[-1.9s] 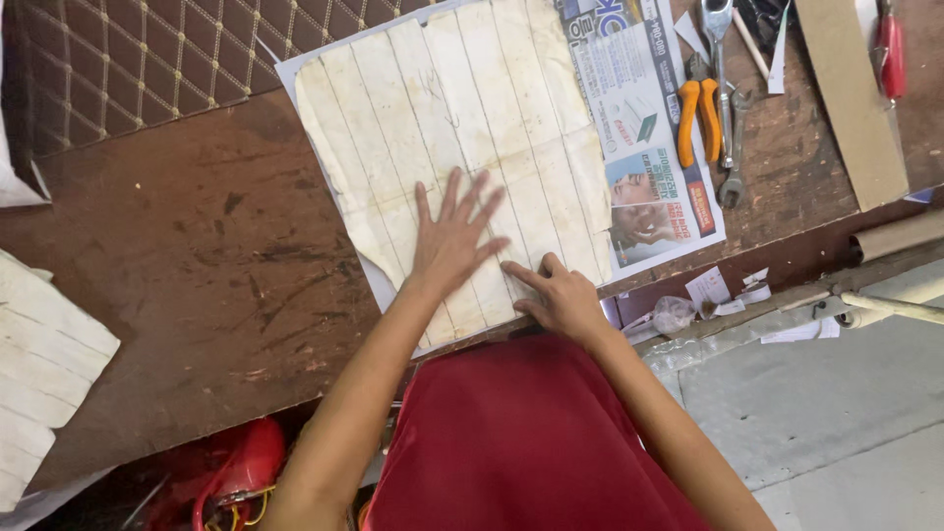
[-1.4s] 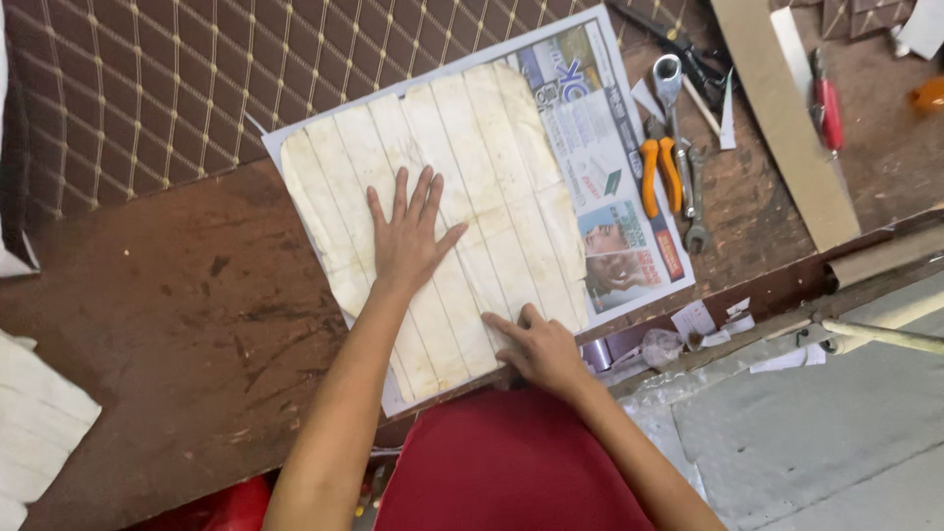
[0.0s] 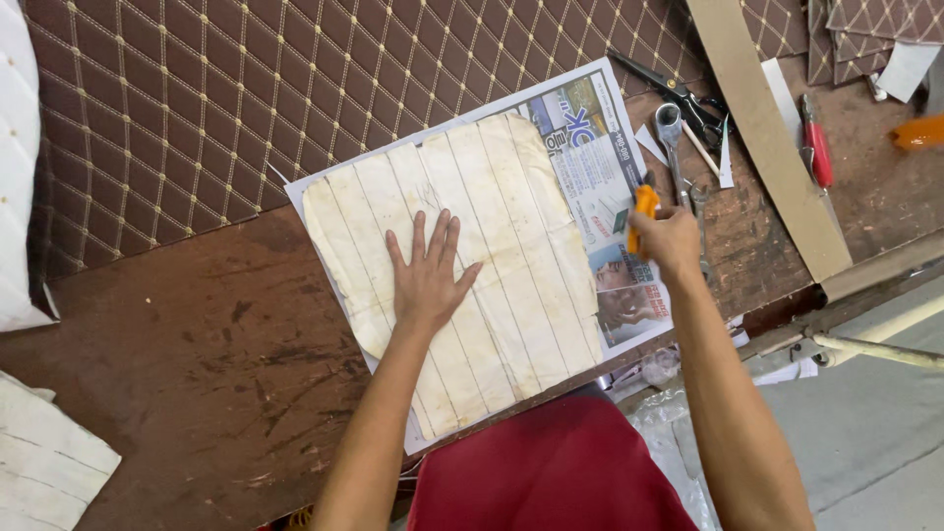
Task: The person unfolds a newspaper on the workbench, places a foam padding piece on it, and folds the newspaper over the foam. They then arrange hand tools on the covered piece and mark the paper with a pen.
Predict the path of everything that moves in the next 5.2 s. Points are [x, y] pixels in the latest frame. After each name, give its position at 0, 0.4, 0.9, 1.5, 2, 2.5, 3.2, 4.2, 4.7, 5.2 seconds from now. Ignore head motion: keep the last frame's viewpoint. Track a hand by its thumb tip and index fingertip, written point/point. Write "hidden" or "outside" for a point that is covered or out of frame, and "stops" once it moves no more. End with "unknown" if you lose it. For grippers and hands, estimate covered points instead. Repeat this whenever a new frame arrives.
orange-handled pliers: [642, 214] [515, 155] [516, 175] stops
chrome ratchet wrench: [677, 165] [677, 165] [678, 165] [667, 178] [390, 270] [336, 260] [348, 273] stops
dark open-ended spanner: [699, 233] [699, 233] [699, 233] [699, 233] [699, 233] [699, 233] [699, 233] [699, 233] [704, 236] [702, 266]
left hand: [480, 264]/[452, 218] [480, 266]/[453, 219] [418, 261]/[416, 236] [364, 312]/[341, 263] [370, 324]/[342, 255] [369, 326]/[343, 255] [371, 321]/[342, 266] [539, 373]/[546, 324] [568, 367]/[580, 326] [562, 367]/[564, 323]
right hand: [629, 215]/[654, 212] [495, 179]/[530, 145] [672, 191]/[711, 180] [658, 186]/[657, 189] [391, 289]/[403, 291] [340, 274]/[356, 268] [431, 403]/[425, 356] [563, 375]/[571, 338] [682, 259]/[714, 245] [675, 264]/[679, 270]

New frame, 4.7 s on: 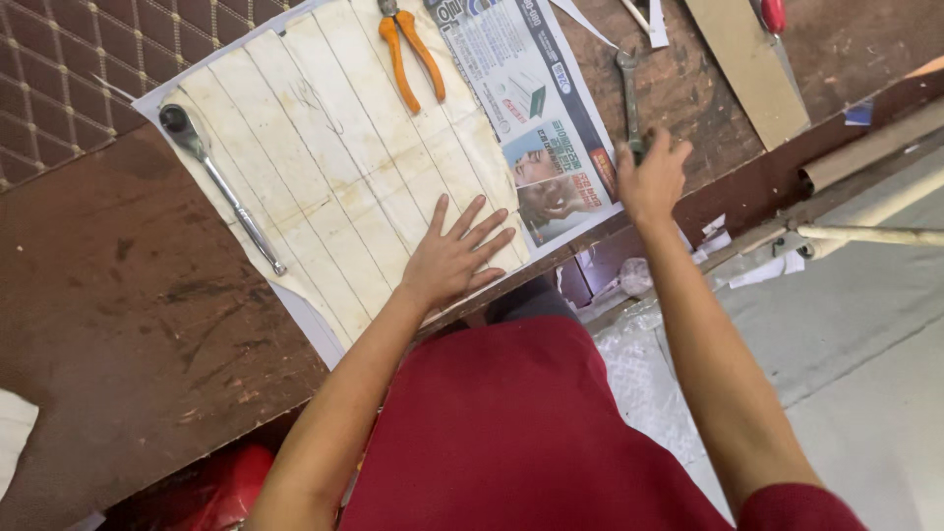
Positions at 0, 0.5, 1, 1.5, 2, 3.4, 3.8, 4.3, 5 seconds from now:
dark open-ended spanner: [631, 103] [630, 140] [476, 193] stops
triangular paper scrap: [656, 25] [656, 25] [656, 25] [656, 25] [656, 25] [656, 25] [656, 25] [640, 11] outside
white marking stick: [636, 15] [636, 15] [636, 15] [636, 15] [636, 15] outside outside stops
left hand: [504, 274]/[513, 229] [498, 275]/[497, 229] [491, 265]/[484, 232] [434, 315]/[440, 292] [395, 332]/[393, 316] [511, 203]/[503, 178] [556, 232]/[552, 198] [504, 269]/[489, 250] [367, 318]/[339, 311]
right hand: [619, 140]/[654, 119] [613, 148]/[619, 155] [511, 228]/[513, 215] [526, 255]/[543, 253] [534, 250]/[544, 247] [653, 34]/[655, 23] outside [613, 27]/outside [605, 21]/[596, 0]

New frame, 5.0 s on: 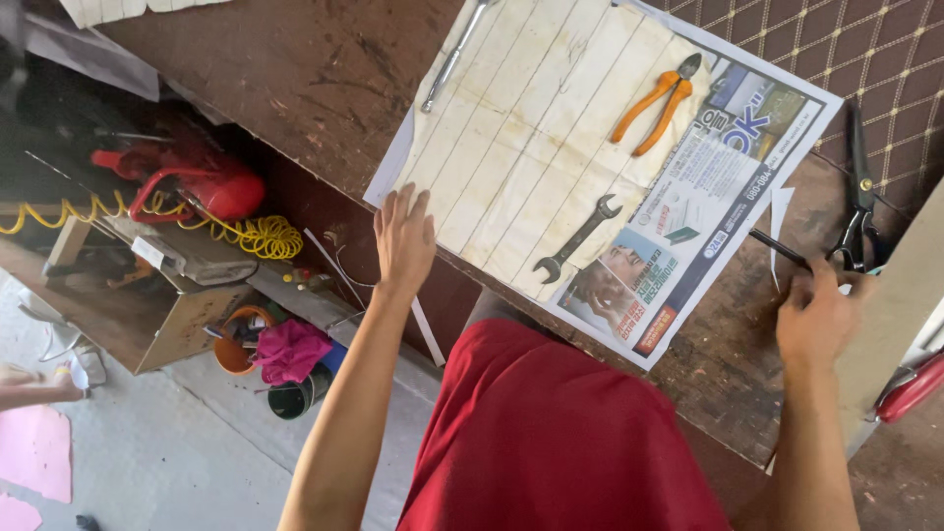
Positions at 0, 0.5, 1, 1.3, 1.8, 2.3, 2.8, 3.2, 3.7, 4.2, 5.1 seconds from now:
black pencil: [786, 252] [851, 251] [532, 206] [535, 206] [553, 164] [743, 363] [696, 396] [706, 379] [693, 382] [680, 394] [506, 224]
cream lined foam piece: [538, 133] [538, 133] [538, 133] [538, 133] [538, 133] [538, 133] [538, 133] [538, 133] [538, 133] [534, 162] [518, 171]
newspaper: [679, 207] [679, 207] [679, 207] [679, 207] [679, 207] [679, 207] [679, 207] [679, 207] [679, 207] [664, 240] [657, 249]
triangular paper scrap: [855, 283] [797, 318] [742, 349] stops
left hand: [430, 217]/[424, 191] [422, 113]/[430, 80] [459, 116]/[479, 84] [457, 120]/[477, 89] [455, 113]/[473, 85] [406, 138]/[406, 114] [408, 217]/[398, 194] [409, 207]/[387, 181] [393, 202]/[375, 172] [383, 217]/[366, 186] outside
right hand: [805, 280]/[818, 262] [829, 269]/[839, 272] [527, 209]/[521, 213] [518, 221]/[517, 215] [534, 171]/[527, 173] [702, 353]/[712, 361] [655, 383]/[664, 390] [671, 363]/[678, 374] [649, 369]/[662, 375] [646, 390]/[654, 398] [498, 233]/[522, 212]

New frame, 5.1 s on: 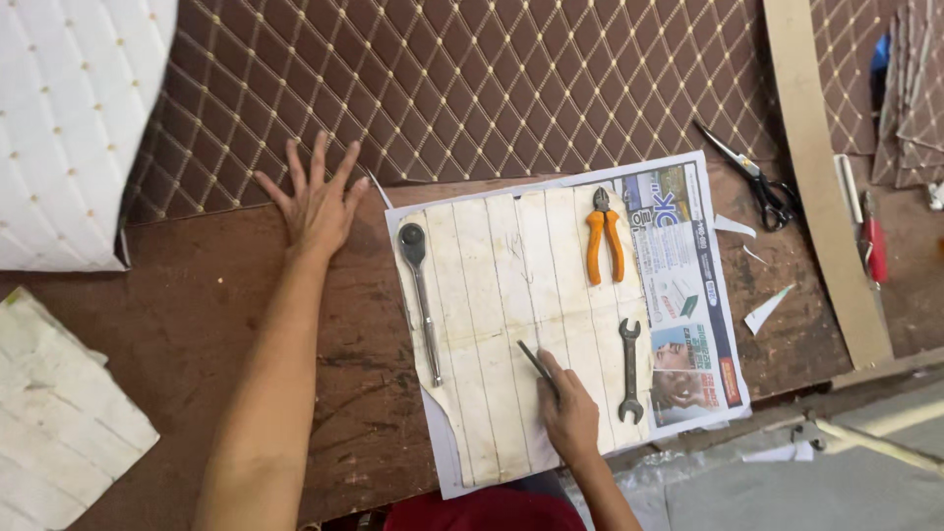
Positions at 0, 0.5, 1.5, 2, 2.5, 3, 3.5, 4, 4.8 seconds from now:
black pencil: [540, 370] [545, 372] [556, 355] [536, 335] [486, 367] [513, 358] [716, 351] [643, 293] [636, 300]
left hand: [367, 180]/[354, 143] [358, 186]/[347, 155] [422, 337]/[415, 297] [416, 339]/[424, 319] [422, 361]/[417, 319] [411, 350]/[413, 319] [414, 358]/[407, 321] [421, 303]/[421, 279] [562, 195]/[560, 175]
right hand: [540, 383]/[542, 351] [542, 385]/[548, 353] [551, 371]/[555, 345] [531, 352]/[514, 365] [464, 373]/[451, 374] [490, 362]/[478, 364] [688, 355]/[687, 340] [621, 305]/[646, 289] [620, 304]/[627, 309]

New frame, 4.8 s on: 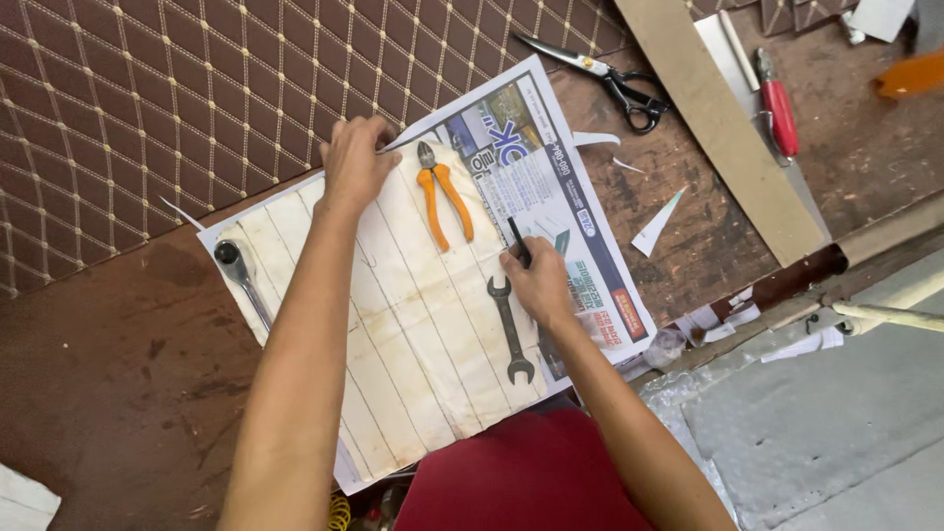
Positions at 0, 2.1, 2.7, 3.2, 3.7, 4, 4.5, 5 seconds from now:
chrome ratchet wrench: [252, 295] [252, 295] [252, 295] [252, 295] [252, 295] [265, 309] [276, 297] [291, 300]
dark open-ended spanner: [510, 330] [510, 330] [510, 330] [510, 330] [510, 330] [510, 330] [510, 330] [531, 316]
black pencil: [521, 245] [543, 243] [536, 255] [311, 342] [359, 350] [315, 344] [317, 317] [557, 307]
left hand: [403, 155]/[393, 134] [401, 170]/[397, 160] [290, 361]/[270, 327] [303, 357]/[283, 317] [312, 354]/[303, 312] [300, 356]/[295, 321] [303, 357]/[294, 318] [304, 355]/[291, 312]
right hand: [503, 254]/[516, 256] [517, 255]/[529, 257] [518, 266]/[524, 263] [300, 357]/[310, 332] [346, 359]/[351, 336] [298, 350]/[318, 326] [310, 331]/[322, 315] [539, 305]/[558, 308]

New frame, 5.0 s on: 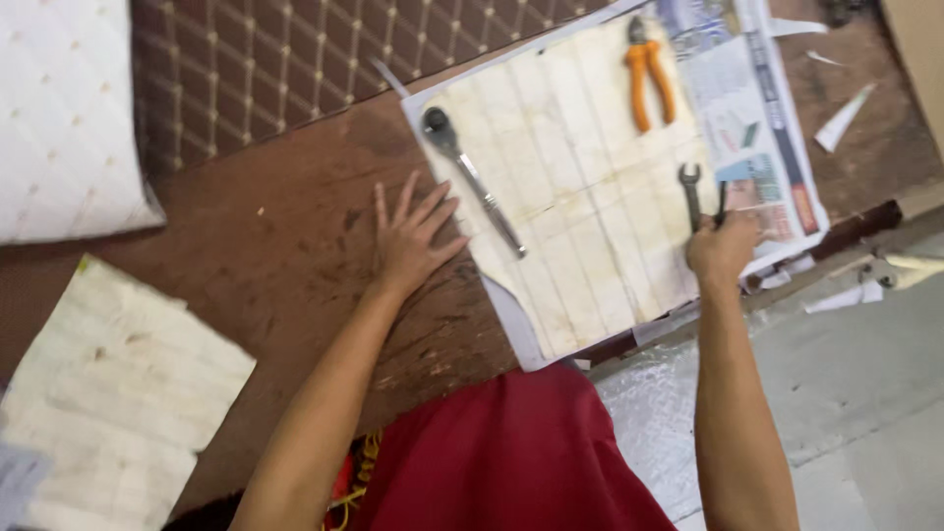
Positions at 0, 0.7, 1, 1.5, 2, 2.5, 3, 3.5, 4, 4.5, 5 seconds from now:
dark open-ended spanner: [695, 214] [499, 230] [469, 214] [461, 206] [465, 214] stops
black pencil: [721, 207] [517, 217] [486, 224] [458, 230] [473, 251] [488, 264] [516, 284] [527, 355] [631, 339] [672, 359] [776, 165]
left hand: [470, 244]/[456, 201] [474, 241]/[460, 196] [464, 241]/[451, 196] [453, 243]/[440, 195] [457, 241]/[443, 189] [466, 236]/[446, 184] [465, 243]/[445, 196] [508, 336]/[517, 301] [530, 324]/[541, 295] [643, 309]/[669, 275] [680, 283]/[698, 250]
right hand: [702, 205]/[719, 208] [506, 234]/[505, 225] [476, 234]/[480, 205] [471, 250]/[476, 215] [482, 272]/[492, 232] [484, 270]/[493, 234] [514, 291]/[513, 263] [535, 362]/[528, 331] [621, 341]/[637, 310] [660, 355]/[685, 329] [765, 166]/[768, 155]

